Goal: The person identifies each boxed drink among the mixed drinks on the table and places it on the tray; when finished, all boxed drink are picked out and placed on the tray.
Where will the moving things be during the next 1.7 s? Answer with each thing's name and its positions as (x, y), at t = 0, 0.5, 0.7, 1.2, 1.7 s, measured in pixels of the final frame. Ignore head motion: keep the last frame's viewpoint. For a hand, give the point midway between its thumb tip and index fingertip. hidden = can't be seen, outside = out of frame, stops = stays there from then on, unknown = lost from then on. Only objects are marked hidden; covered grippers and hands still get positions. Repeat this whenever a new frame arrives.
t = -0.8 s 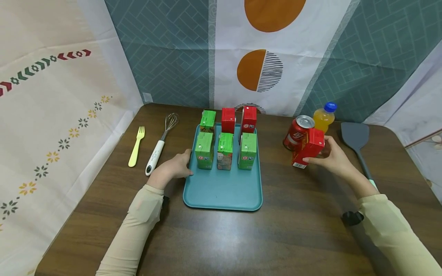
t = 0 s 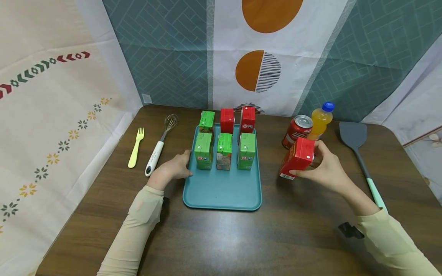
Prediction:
red boxed drink: (297, 158) (255, 174) (239, 178) (228, 178) (223, 178)
right hand: (298, 159) (254, 176) (237, 179) (226, 179) (222, 179)

